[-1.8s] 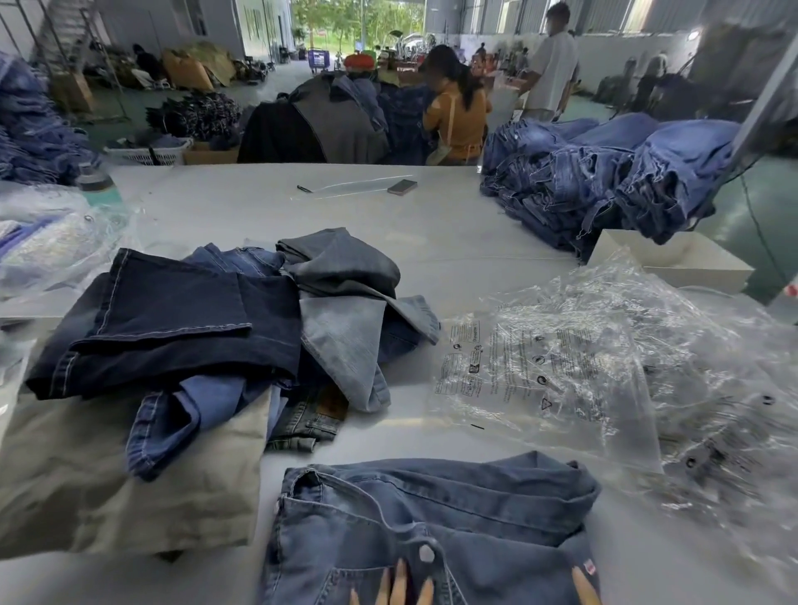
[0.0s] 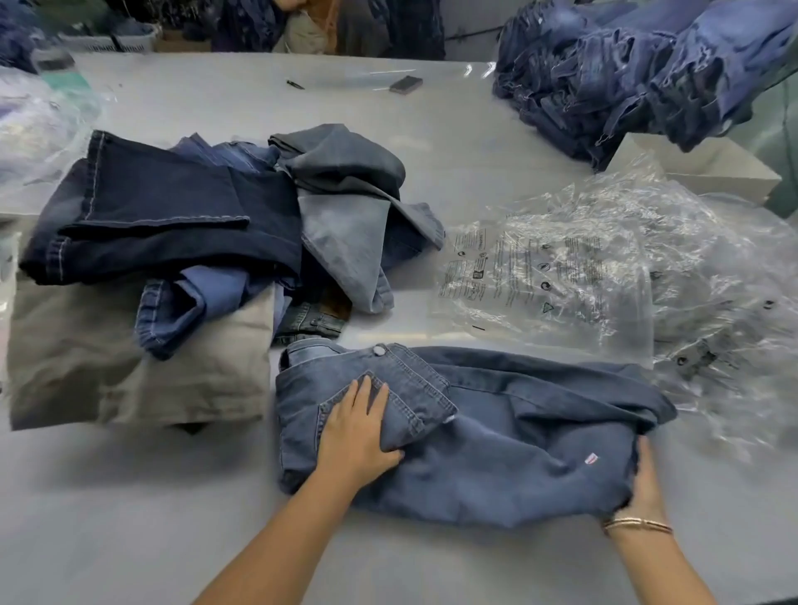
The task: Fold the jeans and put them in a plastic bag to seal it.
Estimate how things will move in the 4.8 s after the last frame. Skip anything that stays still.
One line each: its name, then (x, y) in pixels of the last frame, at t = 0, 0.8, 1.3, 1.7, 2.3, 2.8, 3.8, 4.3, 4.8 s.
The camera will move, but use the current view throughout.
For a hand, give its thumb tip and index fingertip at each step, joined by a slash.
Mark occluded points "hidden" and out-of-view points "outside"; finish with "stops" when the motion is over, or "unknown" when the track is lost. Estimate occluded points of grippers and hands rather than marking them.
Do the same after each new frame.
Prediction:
light blue jeans: hidden (498, 435) (452, 432) (415, 429) (411, 423) (413, 418) (411, 425) (417, 424) (422, 411)

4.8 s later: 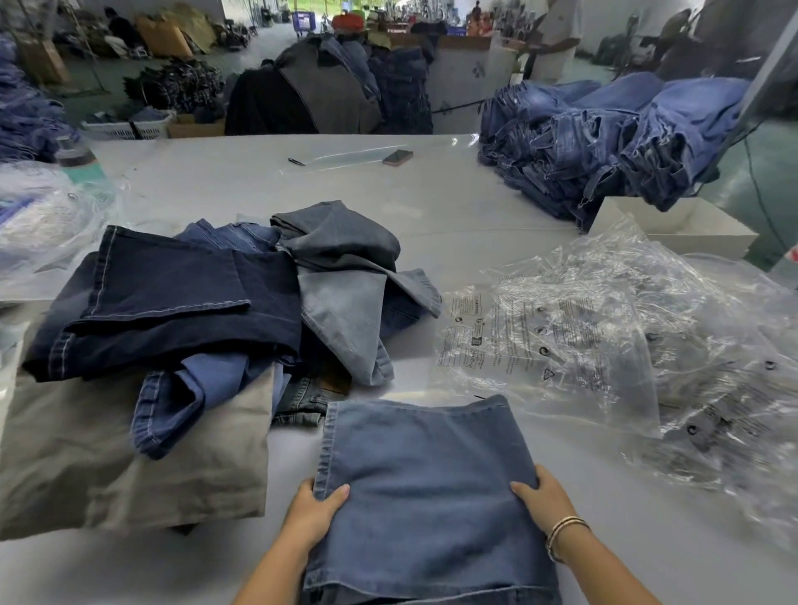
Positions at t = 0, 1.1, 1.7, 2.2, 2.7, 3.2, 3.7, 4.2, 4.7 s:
light blue jeans: (428, 499) (430, 503) (428, 515) (428, 515) (428, 515) (428, 515) (454, 513) (501, 513) (476, 510)
clear printed plastic bag: (545, 353) (561, 370) (458, 440) (411, 424) (396, 398) (374, 393) (366, 395) (327, 401) (327, 401)
left hand: (349, 492)/(333, 489) (349, 487)/(319, 481) (419, 459)/(408, 443) (352, 386)/(358, 368) (351, 320)/(359, 311) (402, 474)/(419, 437) (379, 473)/(387, 440) (419, 476)/(418, 460) (449, 507)/(434, 497)
right hand: (510, 488)/(515, 481) (568, 354)/(562, 352) (397, 556)/(403, 567) (462, 450)/(477, 391) (471, 371)/(475, 365) (509, 476)/(540, 466) (521, 517)/(524, 511) (541, 471)/(546, 455) (493, 472)/(504, 476)

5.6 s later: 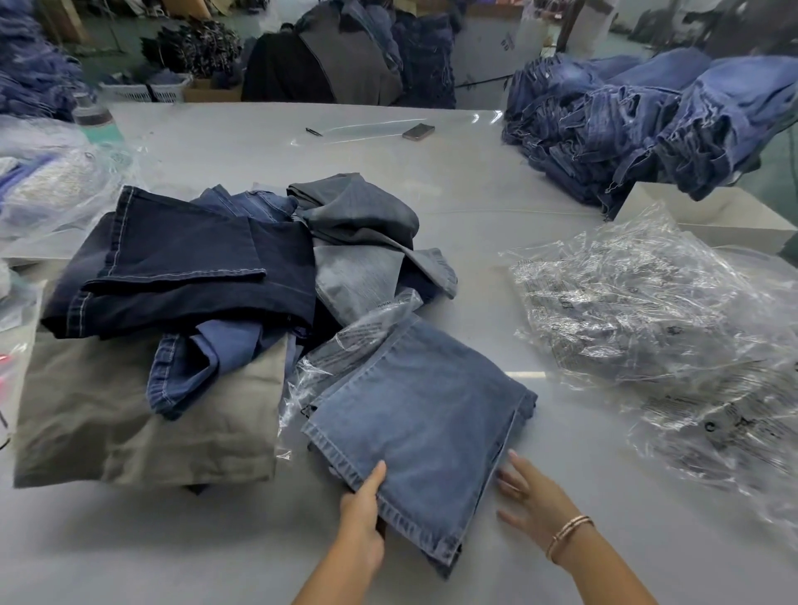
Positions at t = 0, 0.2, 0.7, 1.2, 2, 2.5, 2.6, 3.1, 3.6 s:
light blue jeans: (421, 430) (427, 428) (447, 435) (485, 429) (506, 416) (475, 434) (466, 450) (473, 470) (437, 474)
clear printed plastic bag: (349, 355) (349, 355) (349, 355) (349, 355) (357, 438) (347, 434) (342, 433) (337, 409) (355, 396)
left hand: (393, 467)/(389, 475) (409, 471)/(409, 471) (330, 422)/(381, 451) (479, 493)/(484, 461) (413, 473)/(406, 468) (403, 461)/(398, 482) (392, 460)/(397, 467) (393, 378)/(385, 411) (456, 397)/(462, 392)
right hand: (498, 456)/(490, 462) (463, 440)/(450, 459) (496, 453)/(495, 461) (452, 414)/(460, 410) (511, 409)/(513, 418) (488, 434)/(471, 424) (478, 446)/(462, 438) (485, 491)/(480, 464) (435, 482)/(439, 445)

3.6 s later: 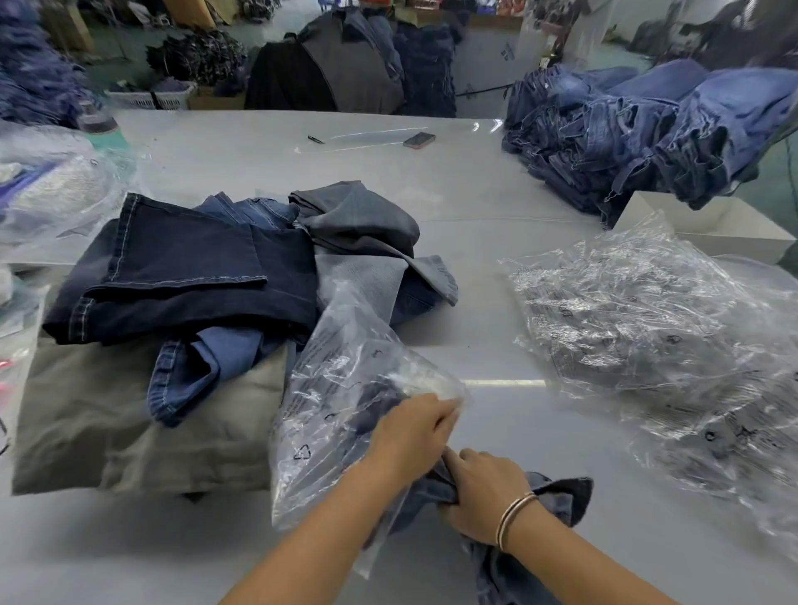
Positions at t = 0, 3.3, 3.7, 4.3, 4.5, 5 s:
light blue jeans: (436, 484) (429, 441) (425, 434) (427, 423) (429, 422) (455, 363)
clear printed plastic bag: (355, 405) (418, 428) (420, 422) (429, 426) (430, 425) (470, 375)
left hand: (456, 405)/(462, 400) (477, 570)/(474, 497) (408, 517)/(436, 442) (370, 501)/(353, 432) (358, 496)/(361, 448) (335, 320)/(352, 309)
right hand: (435, 491)/(439, 453) (380, 597)/(371, 564) (454, 510)/(439, 479) (568, 489)/(553, 474) (533, 504)/(545, 474) (600, 322)/(606, 316)

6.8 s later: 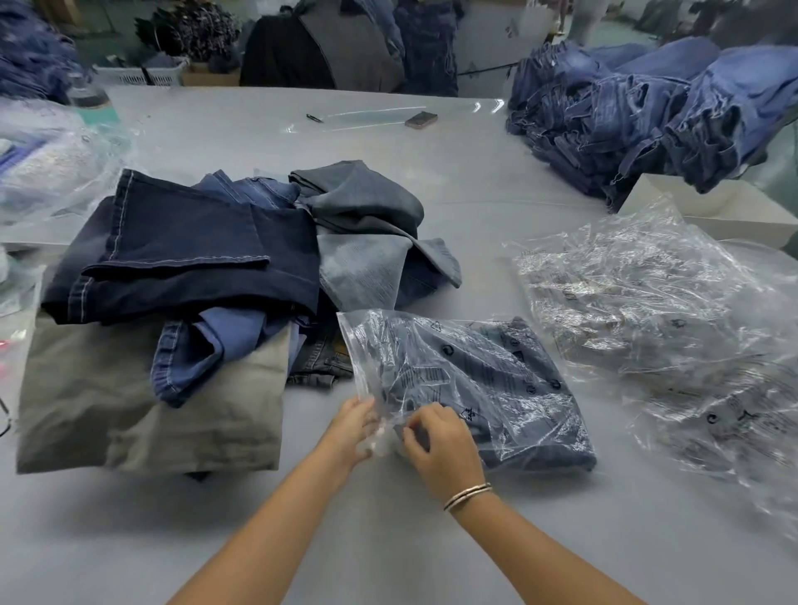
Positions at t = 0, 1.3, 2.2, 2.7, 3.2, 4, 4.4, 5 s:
light blue jeans: (480, 393) (475, 393) (479, 392) (481, 393) (469, 412) (447, 428) (469, 413) (462, 414)
clear printed plastic bag: (464, 390) (460, 394) (462, 393) (465, 394) (455, 413) (439, 429) (459, 414) (450, 415)
left hand: (372, 397)/(379, 397) (370, 452)/(369, 469) (362, 400)/(358, 417) (371, 390)/(369, 409) (324, 363)/(322, 376) (379, 391)/(344, 414) (386, 412)/(372, 410) (440, 439)/(418, 388)
right hand: (406, 432)/(410, 430) (367, 456)/(380, 459) (372, 490)/(387, 488) (377, 423)/(383, 422) (390, 478)/(403, 472) (529, 385)/(543, 384) (542, 352)/(536, 357) (452, 422)/(476, 381)

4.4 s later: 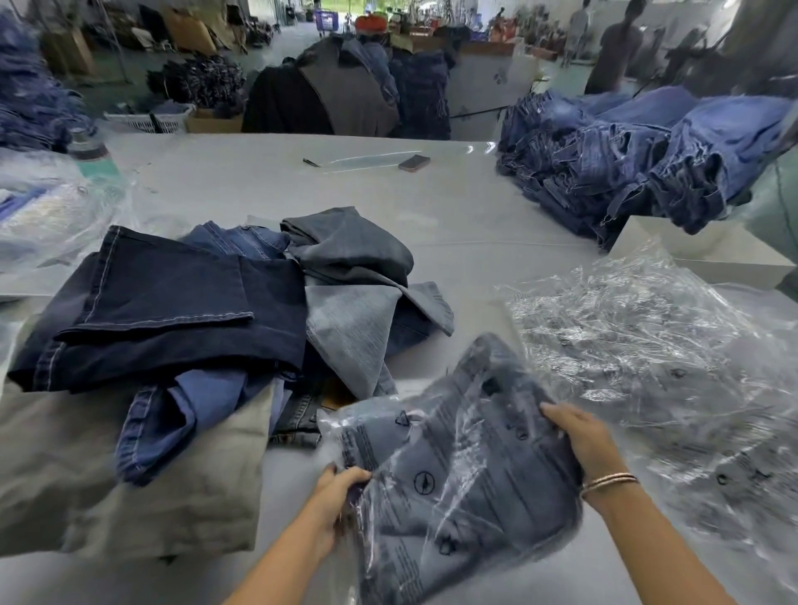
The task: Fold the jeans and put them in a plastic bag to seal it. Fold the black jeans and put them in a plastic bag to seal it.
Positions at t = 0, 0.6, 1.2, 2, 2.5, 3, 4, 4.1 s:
light blue jeans: (461, 480) (455, 477) (457, 475) (458, 469) (480, 464) (483, 422) (531, 464) (531, 464)
clear printed plastic bag: (451, 480) (443, 478) (448, 476) (449, 468) (472, 462) (477, 426) (522, 474) (522, 474)
black jeans with white stitching: (166, 314) (166, 314) (166, 314) (166, 314) (166, 314) (163, 310) (422, 280) (447, 320)
left hand: (373, 479)/(359, 475) (432, 508)/(408, 448) (441, 530)/(427, 467) (445, 529)/(425, 492) (434, 424)/(431, 400) (255, 354)/(245, 300) (298, 300)/(313, 320) (336, 360)/(344, 375)
right hand: (536, 412)/(530, 419) (445, 487)/(470, 439) (423, 441)/(433, 396) (436, 446)/(442, 415) (435, 512)/(455, 457) (448, 470)/(462, 421) (439, 375)/(476, 319) (488, 400)/(513, 344)

